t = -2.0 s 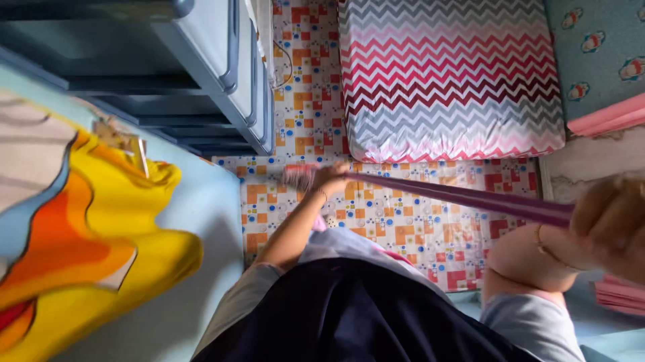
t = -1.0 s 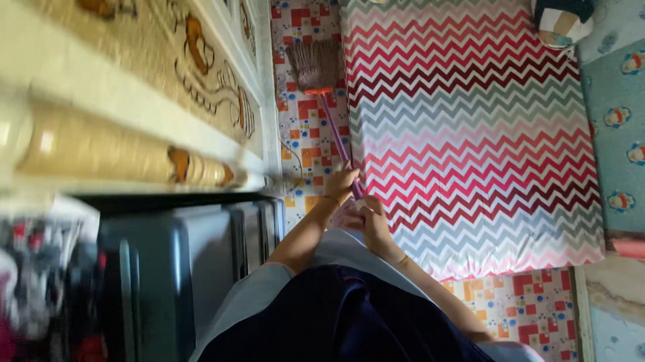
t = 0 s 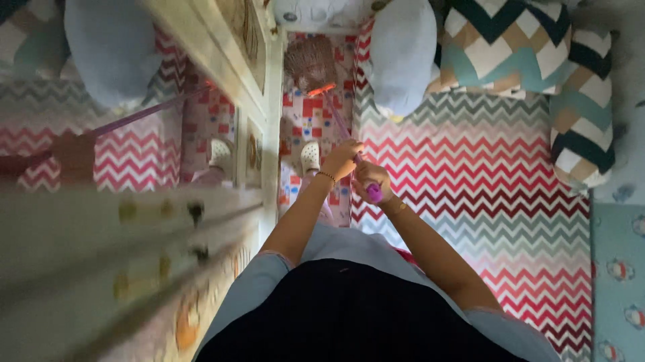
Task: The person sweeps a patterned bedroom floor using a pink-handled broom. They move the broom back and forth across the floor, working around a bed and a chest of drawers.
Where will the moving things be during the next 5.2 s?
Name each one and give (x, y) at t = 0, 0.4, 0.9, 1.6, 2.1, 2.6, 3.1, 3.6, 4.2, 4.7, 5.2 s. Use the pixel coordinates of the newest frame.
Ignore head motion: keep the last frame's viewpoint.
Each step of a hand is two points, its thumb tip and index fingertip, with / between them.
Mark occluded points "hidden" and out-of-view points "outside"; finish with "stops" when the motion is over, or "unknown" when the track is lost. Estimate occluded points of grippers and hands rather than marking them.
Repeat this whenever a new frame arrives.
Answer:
pink-handled string mop (broom): (343, 129) (323, 17) outside outside outside (323, 19) (321, 85) (327, 151) (332, 233) (327, 310) outside
left hand: (358, 157)/(364, 149) (350, 55)/(346, 58) outside outside (353, 30)/(350, 22) (351, 59)/(349, 55) (353, 98)/(347, 104) (355, 157)/(351, 159) (349, 226)/(351, 224) (361, 287)/(353, 284) (353, 350)/(350, 350)
right hand: (352, 180)/(360, 186) (343, 8)/(350, 9) outside outside outside outside (349, 75)/(354, 78) (332, 172)/(349, 179) (323, 293)/(336, 295) outside outside

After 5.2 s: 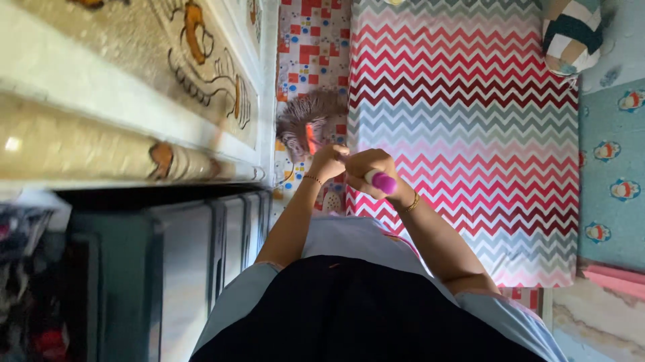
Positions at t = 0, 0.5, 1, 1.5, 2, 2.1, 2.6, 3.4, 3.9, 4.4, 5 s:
pink-handled string mop (broom): (321, 149) (317, 231) (320, 288) outside outside outside outside outside outside outside outside
left hand: (348, 160)/(345, 161) (344, 232)/(339, 232) (344, 285)/(333, 278) outside outside outside outside outside outside outside outside
right hand: (345, 178)/(362, 185) (325, 289)/(339, 294) outside outside outside outside outside outside outside outside outside

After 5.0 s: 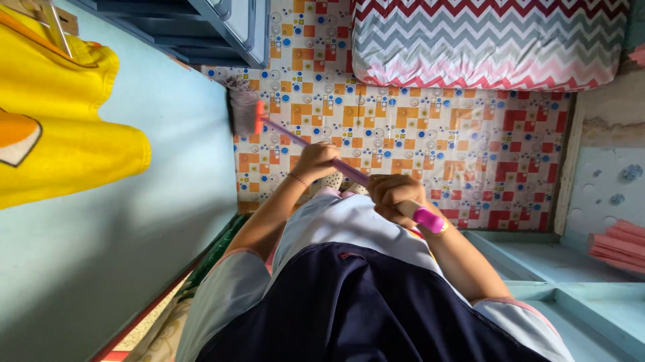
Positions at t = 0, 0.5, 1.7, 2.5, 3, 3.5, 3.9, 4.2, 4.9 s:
pink-handled string mop (broom): (302, 143) (402, 149) (634, 161) (576, 138) outside outside (532, 136) (445, 147) (500, 170)
left hand: (339, 160)/(333, 165) (402, 175)/(394, 176) (576, 186)/(569, 185) (531, 169)/(529, 172) (607, 172)/(602, 174) (635, 175)/(621, 175) (505, 170)/(502, 167) (451, 169)/(443, 172) (479, 198)/(475, 196)
right hand: (371, 208)/(390, 215) (355, 217)/(369, 228) outside outside outside outside outside (595, 215)/(615, 223) (488, 265)/(510, 270)

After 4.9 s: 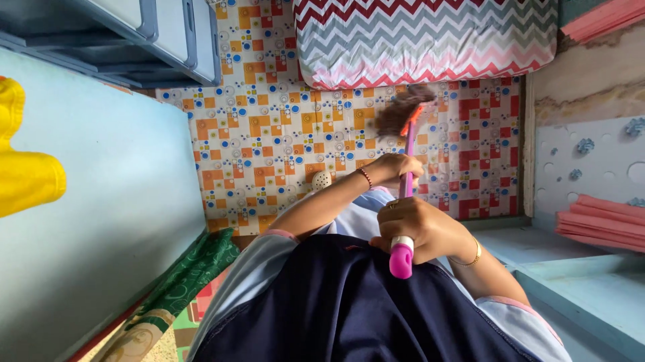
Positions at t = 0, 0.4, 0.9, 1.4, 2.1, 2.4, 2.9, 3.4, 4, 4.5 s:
pink-handled string mop (broom): (409, 149) (332, 154) (348, 145) (262, 157) (227, 168) (236, 180) (188, 176) (367, 176) (474, 218) (520, 145)
left hand: (413, 182)/(409, 181) (361, 175)/(357, 179) (387, 159)/(384, 165) (306, 181)/(305, 180) (284, 193)/(278, 197) (281, 206)/(272, 206) (245, 202)/(243, 201) (361, 209)/(360, 208) (424, 234)/(424, 230) (447, 178)/(452, 183)
right hand: (374, 241)/(398, 243) (401, 236)/(420, 237) (423, 220)/(442, 228) (242, 258)/(265, 256) (174, 274)/(196, 283) (139, 291)/(162, 293) (198, 260)/(227, 270) (339, 260)/(351, 277) (441, 261)/(440, 279) (548, 211)/(544, 236)

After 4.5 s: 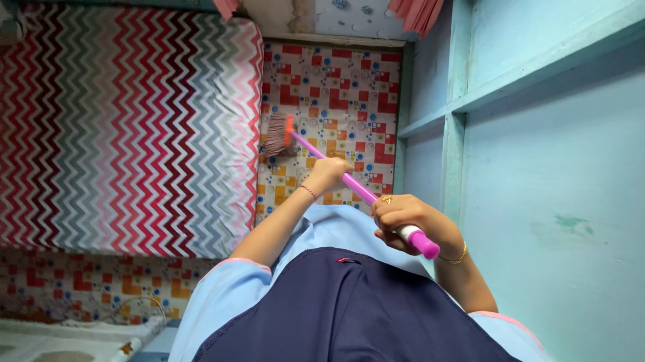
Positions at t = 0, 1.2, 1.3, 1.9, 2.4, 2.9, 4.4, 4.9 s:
pink-handled string mop (broom): (317, 154) (362, 20) (390, 8) outside (362, 33) (311, 81) (293, 280) (313, 352)
left hand: (344, 182)/(350, 178) (375, 82)/(373, 82) (397, 71)/(391, 70) (339, 56)/(337, 54) (371, 91)/(367, 89) (323, 128)/(326, 127) (323, 280)/(326, 279) (327, 342)/(322, 343)
right hand: (371, 231)/(394, 238) (377, 46)/(393, 48) (385, 29)/(402, 32) outside (330, 59)/(347, 65) (310, 135)/(333, 140) outside outside

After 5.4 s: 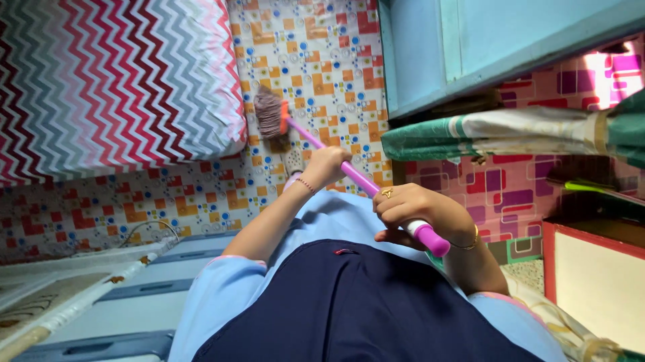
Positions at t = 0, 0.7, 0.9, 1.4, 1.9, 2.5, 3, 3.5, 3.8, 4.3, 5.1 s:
pink-handled string mop (broom): (317, 144) (349, 162) (332, 137) (377, 232) (365, 228) (328, 242) (271, 274) (206, 181) (178, 234) (117, 245) (3, 282)
left hand: (343, 171)/(347, 168) (354, 187)/(361, 186) (338, 166)/(340, 166) (342, 259)/(345, 257) (328, 243)/(329, 240) (307, 253)/(307, 252) (257, 278)/(257, 270) (210, 210)/(212, 207) (180, 249)/(179, 241) (135, 255)/(134, 246) (52, 285)/(44, 276)
right hand: (368, 237)/(403, 235) (364, 269)/(392, 272) (346, 245)/(370, 254) (313, 307)/(343, 323) (281, 293)/(304, 315) (256, 351)/outside (136, 324)/(154, 352) (64, 294)/(78, 323) outside outside outside

